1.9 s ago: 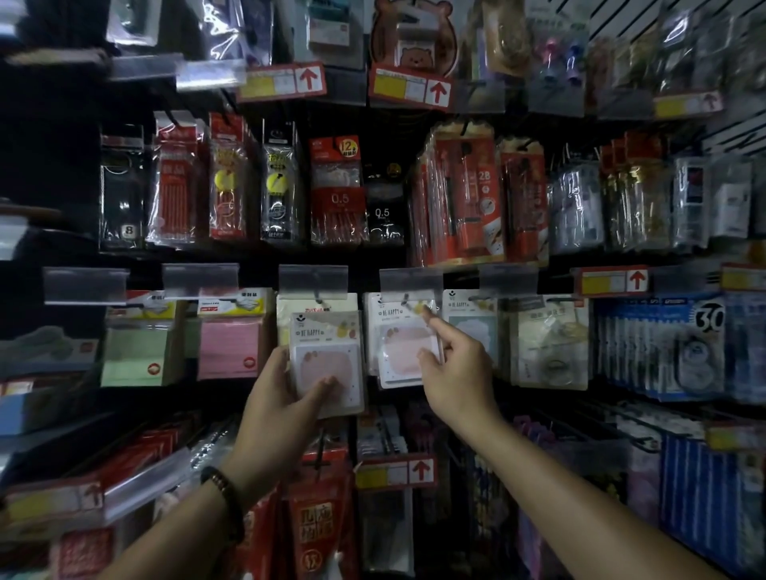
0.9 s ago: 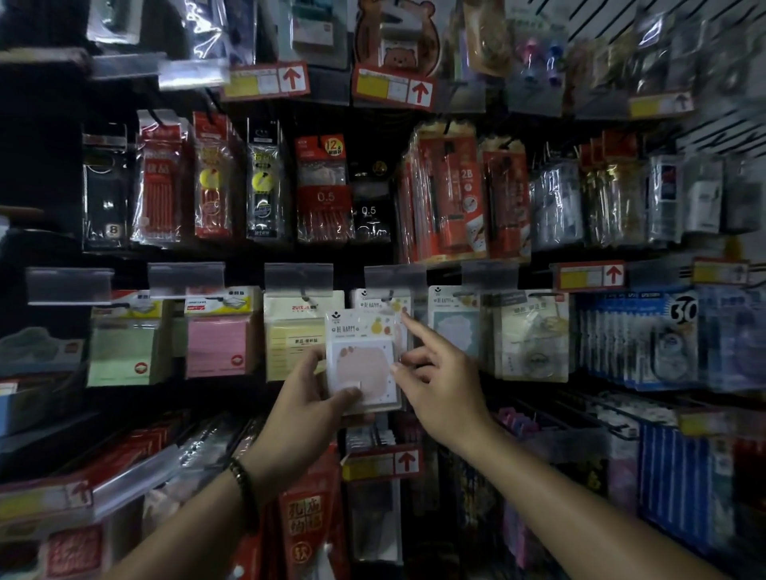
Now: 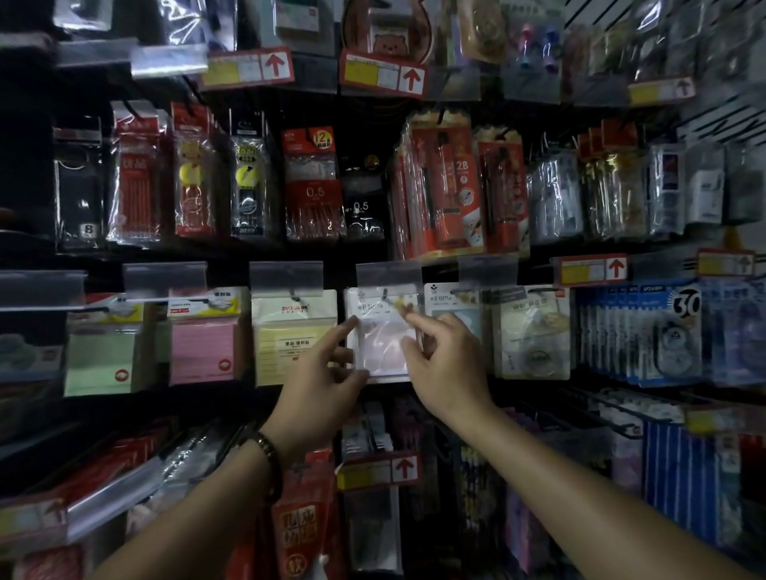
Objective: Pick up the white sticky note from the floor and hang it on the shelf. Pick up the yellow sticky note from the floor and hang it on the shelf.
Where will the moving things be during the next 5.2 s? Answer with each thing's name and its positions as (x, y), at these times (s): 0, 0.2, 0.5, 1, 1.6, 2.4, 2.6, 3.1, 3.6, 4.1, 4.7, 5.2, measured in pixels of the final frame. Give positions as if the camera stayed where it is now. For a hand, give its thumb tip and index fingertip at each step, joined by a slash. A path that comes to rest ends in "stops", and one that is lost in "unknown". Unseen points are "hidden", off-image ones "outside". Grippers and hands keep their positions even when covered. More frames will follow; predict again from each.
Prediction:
left hand: (365, 366)/(356, 307) (369, 367)/(354, 312) (363, 375)/(359, 344) (287, 514)/(291, 506) outside outside outside outside outside outside outside outside
right hand: (410, 333)/(407, 300) (380, 353)/(396, 294) (387, 354)/(394, 290) (409, 403)/(408, 373) outside outside outside outside outside outside outside outside

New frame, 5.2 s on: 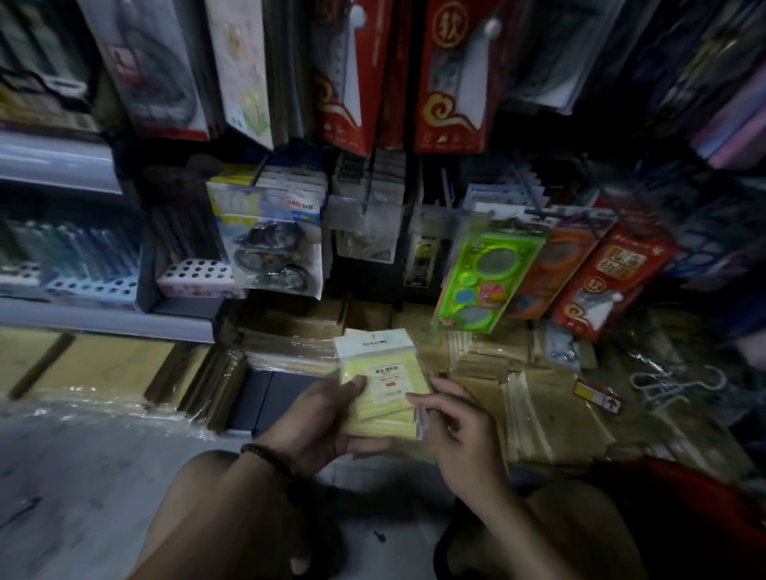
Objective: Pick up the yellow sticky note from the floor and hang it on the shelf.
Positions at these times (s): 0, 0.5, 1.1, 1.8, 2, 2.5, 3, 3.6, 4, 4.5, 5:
yellow sticky note pack: (382, 377) (440, 302) hidden hidden hidden hidden hidden hidden hidden hidden hidden
yellow sticky note pack: (378, 417) (374, 338) hidden hidden hidden hidden hidden hidden hidden hidden hidden
yellow sticky note pack: (378, 429) (376, 376) hidden hidden hidden hidden hidden hidden hidden hidden hidden
left hand: (365, 382)/(379, 378) (379, 307)/(397, 280) unknown
right hand: (430, 409)/(409, 398) (458, 315)/(503, 239) unknown

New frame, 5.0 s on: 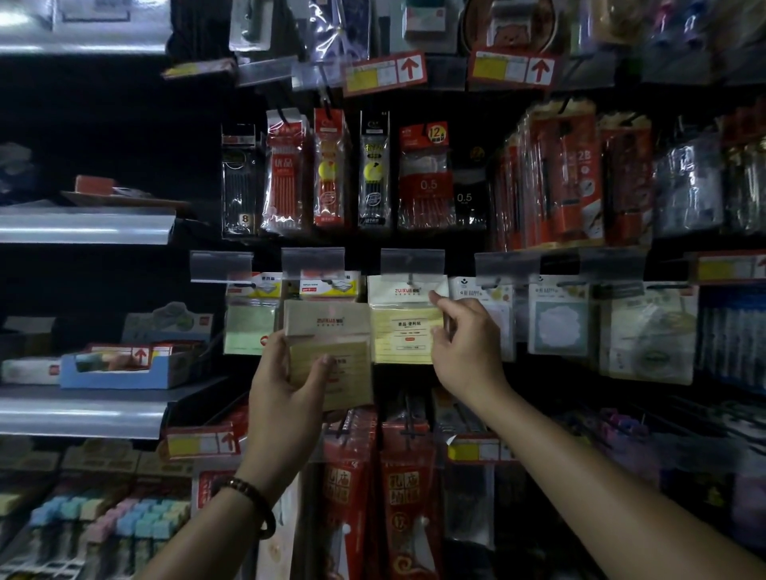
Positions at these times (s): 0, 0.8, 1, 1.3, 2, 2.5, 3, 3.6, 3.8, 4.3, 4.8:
yellow sticky note pack: (407, 319) (417, 289) (417, 289) hidden hidden hidden hidden hidden hidden hidden hidden
yellow sticky note pack: (329, 355) (384, 347) (395, 341) (407, 318) (410, 319) (408, 312) stops
left hand: (326, 356)/(316, 335) (373, 351)/(370, 328) (381, 343)/(362, 317) (385, 343)/(384, 303) (406, 343)/(392, 289) (393, 388)/(388, 357) outside outside outside outside outside
right hand: (441, 324)/(437, 287) (414, 346)/(416, 301) (427, 339)/(428, 302) (439, 320)/(440, 286) (419, 322)/(434, 285) (437, 360)/(439, 324) outside outside outside outside outside

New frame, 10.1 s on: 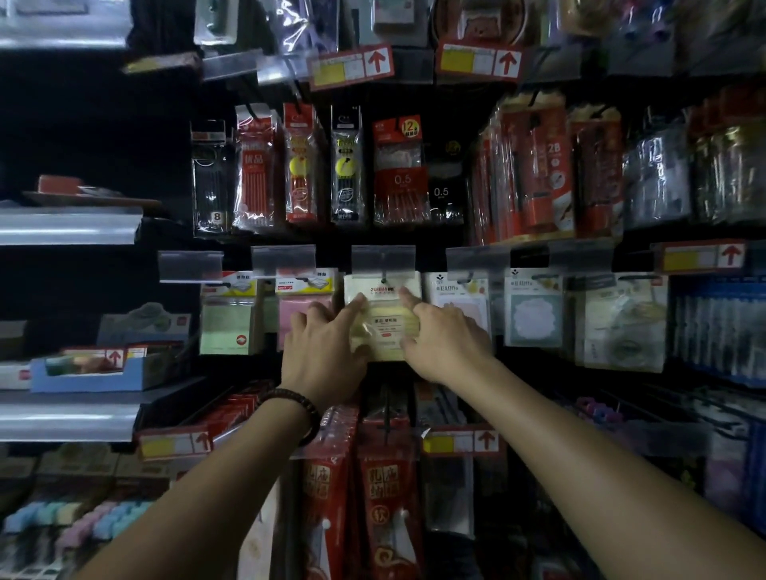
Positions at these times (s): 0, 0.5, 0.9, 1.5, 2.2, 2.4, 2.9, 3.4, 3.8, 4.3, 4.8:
yellow sticky note pack: (384, 318) (384, 302) stops
yellow sticky note pack: hidden hidden hidden hidden outside outside outside outside outside (403, 466) (394, 336)
yellow sticky note pack: hidden hidden outside outside outside outside outside outside outside (310, 471) (285, 362)
left hand: (365, 341)/(357, 289) (335, 514)/(340, 504) outside outside outside outside outside outside outside (308, 491)/(310, 462) (272, 376)/(265, 358)
right hand: (404, 333)/(404, 282) (420, 477)/(416, 470) outside outside outside outside outside outside outside (439, 476)/(431, 427) (425, 347)/(419, 308)

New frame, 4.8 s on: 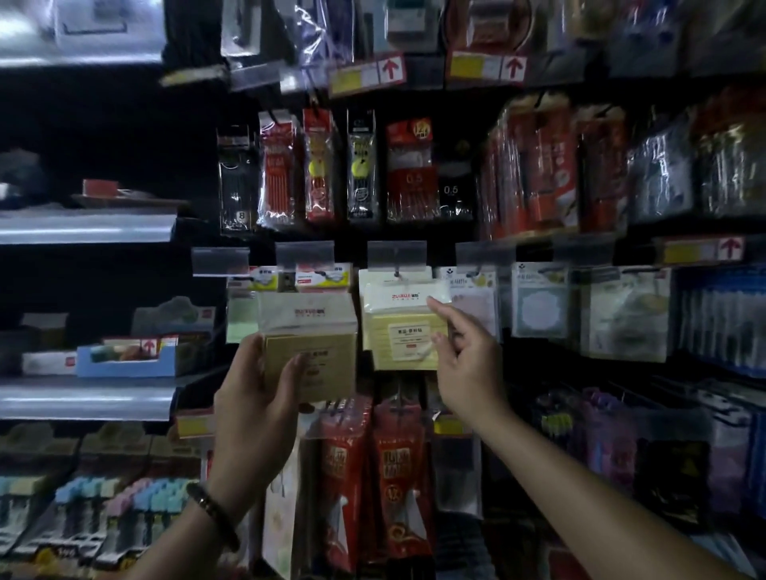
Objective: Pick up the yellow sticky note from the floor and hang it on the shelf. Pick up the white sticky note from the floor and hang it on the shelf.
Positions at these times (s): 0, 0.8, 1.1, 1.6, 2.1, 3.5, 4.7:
yellow sticky note pack: (407, 325) (397, 308) (403, 299) hidden hidden hidden hidden
yellow sticky note pack: (309, 347) (333, 340) (355, 329) (385, 314) (397, 308) hidden hidden
left hand: (298, 359)/(291, 343) (322, 347)/(315, 331) (340, 329)/(333, 314) (369, 318)/(350, 293) (390, 311)/(381, 280) outside outside
right hand: (435, 335)/(430, 299) (426, 308)/(421, 276) (423, 305)/(420, 274) (415, 320)/(419, 287) (423, 305)/(427, 278) outside outside

